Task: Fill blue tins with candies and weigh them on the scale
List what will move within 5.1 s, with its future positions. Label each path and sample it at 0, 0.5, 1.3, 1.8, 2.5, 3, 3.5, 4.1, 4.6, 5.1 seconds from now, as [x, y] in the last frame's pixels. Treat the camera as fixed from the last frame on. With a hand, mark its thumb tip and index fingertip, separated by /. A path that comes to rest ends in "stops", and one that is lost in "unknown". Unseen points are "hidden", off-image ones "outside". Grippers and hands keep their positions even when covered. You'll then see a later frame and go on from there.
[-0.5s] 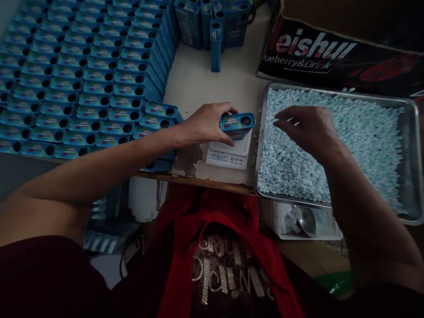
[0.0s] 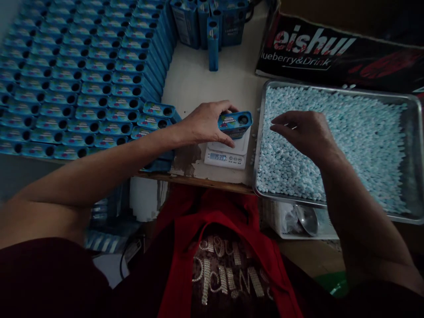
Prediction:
blue candy tin: [235, 124] [228, 112] [167, 102] [160, 96] stops
blue candy tin: [213, 46] [213, 46] [215, 52] [232, 120] stops
left hand: [237, 147]/[237, 116] [225, 119]/[227, 105] [170, 98]/[174, 89] [176, 95]/[176, 82] [208, 126]/[204, 90] [219, 134]/[222, 106] [209, 131]/[213, 105] [213, 133]/[212, 112] [221, 134]/[229, 101] [220, 127]/[224, 103]
right hand: [272, 127]/[269, 125] [269, 118]/[266, 117] [221, 54]/[226, 49] [246, 123]/[251, 122] [297, 136]/[299, 136] [257, 115]/[266, 113] [247, 116]/[237, 111] [285, 135]/[291, 133] [269, 153]/[267, 145] [268, 126]/[269, 121]

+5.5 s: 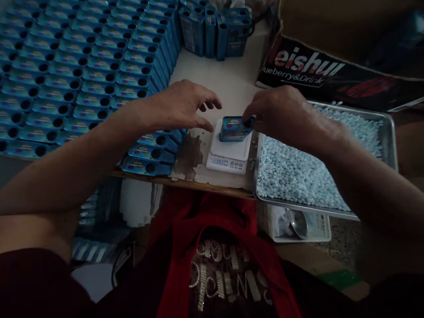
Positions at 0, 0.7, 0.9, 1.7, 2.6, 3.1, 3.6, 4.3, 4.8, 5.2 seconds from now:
blue candy tin: [236, 128] [236, 128] [236, 128] [236, 128] [239, 126] [184, 92] [173, 93] stops
blue candy tin: [221, 38] [221, 38] [221, 38] [221, 38] [221, 38] [221, 38] [221, 41] [232, 132] [235, 129] [235, 129]
blue candy tin: hidden hidden hidden hidden [193, 32] [193, 32] [196, 48] [200, 65] [231, 86] [234, 81]
left hand: [221, 131]/[222, 110] [226, 127]/[218, 109] [226, 130]/[218, 110] [217, 121]/[214, 108] [238, 133]/[249, 116] [188, 96]/[197, 88] unknown
right hand: [254, 121]/[243, 124] [283, 150]/[277, 147] [279, 139]/[273, 133] [251, 116]/[246, 117] [259, 112]/[257, 105] [236, 43]/[233, 37] [220, 35]/[220, 32] [247, 132]/[252, 130] [282, 152]/[282, 144] [281, 157]/[279, 154]

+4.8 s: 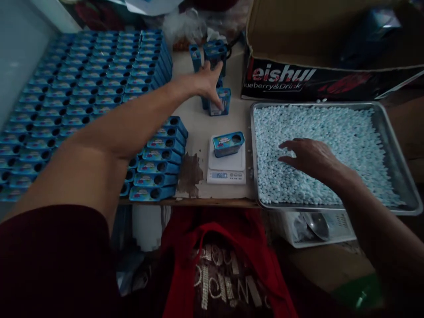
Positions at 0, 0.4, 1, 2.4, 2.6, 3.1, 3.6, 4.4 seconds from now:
blue candy tin: [228, 144] [228, 144] [231, 143] [258, 118] [234, 139] [227, 148] [227, 148] [235, 140]
left hand: [224, 113]/[221, 69] [207, 124]/[221, 87] [224, 164]/[229, 129] [257, 127]/[253, 107] [236, 146]/[228, 127] [210, 153]/[202, 128] [210, 143]/[202, 118] [230, 140]/[240, 129]
right hand: [278, 156]/[276, 148] [279, 161]/[277, 158] [271, 151]/[279, 148] [278, 134]/[277, 128] [270, 131]/[269, 130] [226, 145]/[233, 144] unknown

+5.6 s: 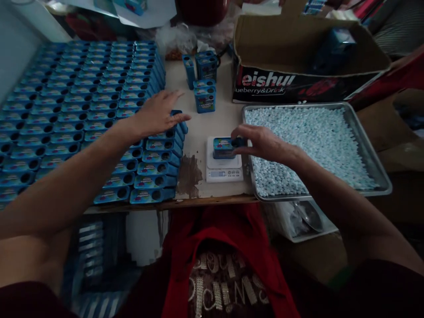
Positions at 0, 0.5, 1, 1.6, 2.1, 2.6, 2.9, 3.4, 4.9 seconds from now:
blue candy tin: [175, 118] [170, 117] [166, 115] stops
blue candy tin: [226, 148] [227, 148] [227, 148] [227, 148] [227, 148] [228, 147] [222, 129] [172, 104] [157, 106]
blue candy tin: [205, 100] [205, 100] [205, 100] [205, 100] [205, 100] [205, 100] [205, 100] [203, 101] [230, 147]
left hand: [194, 117]/[189, 93] [222, 126]/[216, 95] [217, 157]/[221, 127] [206, 148]/[208, 129] [209, 150]/[209, 125] [227, 157]/[228, 133] [219, 128]/[226, 116] [181, 107]/[183, 100] [205, 148]/[198, 131]
right hand: [236, 146]/[236, 140] [269, 157]/[266, 155] [264, 147]/[270, 144] [237, 144]/[233, 142] [276, 120]/[282, 126] [264, 130]/[269, 135] [250, 119]/[246, 118] [198, 91]/[210, 98] unknown

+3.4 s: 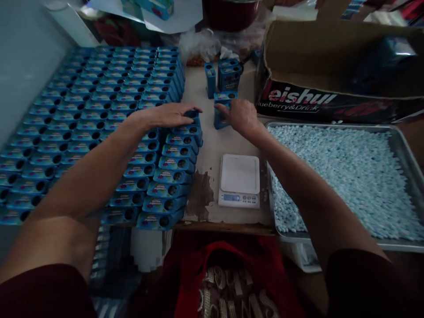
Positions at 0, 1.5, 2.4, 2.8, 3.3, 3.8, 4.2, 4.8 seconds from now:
blue candy tin: [189, 117] [174, 119] stops
blue candy tin: [223, 115] [250, 173] [250, 173] [250, 173] [250, 173] [255, 173] [232, 165] [233, 164]
left hand: [198, 121]/[201, 111] [222, 173]/[215, 150] [230, 173]/[229, 147] [223, 175]/[223, 145] [232, 173]/[222, 146] [259, 184]/[269, 165] [253, 156]/[240, 151] [234, 158]/[220, 135]

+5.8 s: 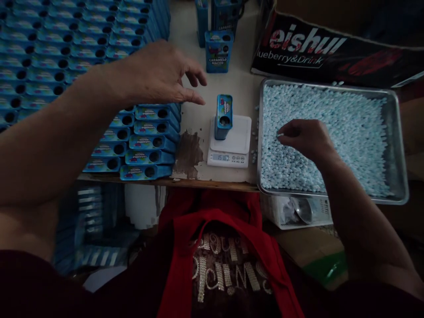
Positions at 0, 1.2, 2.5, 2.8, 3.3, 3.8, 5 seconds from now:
blue candy tin: [223, 117] [223, 117] [223, 119] [201, 42] [175, 63] [179, 63] hidden
blue candy tin: [219, 51] [219, 51] [219, 51] [219, 51] [229, 95] [233, 123] [233, 123]
left hand: [206, 104]/[205, 88] [209, 110]/[206, 91] [220, 122]/[230, 119] [200, 49]/[197, 29] [174, 59]/[170, 54] [188, 68]/[182, 56] [219, 99]/[212, 82]
right hand: [278, 137]/[276, 135] [263, 97]/[264, 102] [231, 112]/[231, 113] [232, 53]/[228, 31] [231, 95]/[227, 83] [280, 129]/[283, 116] [286, 139]/[290, 137]

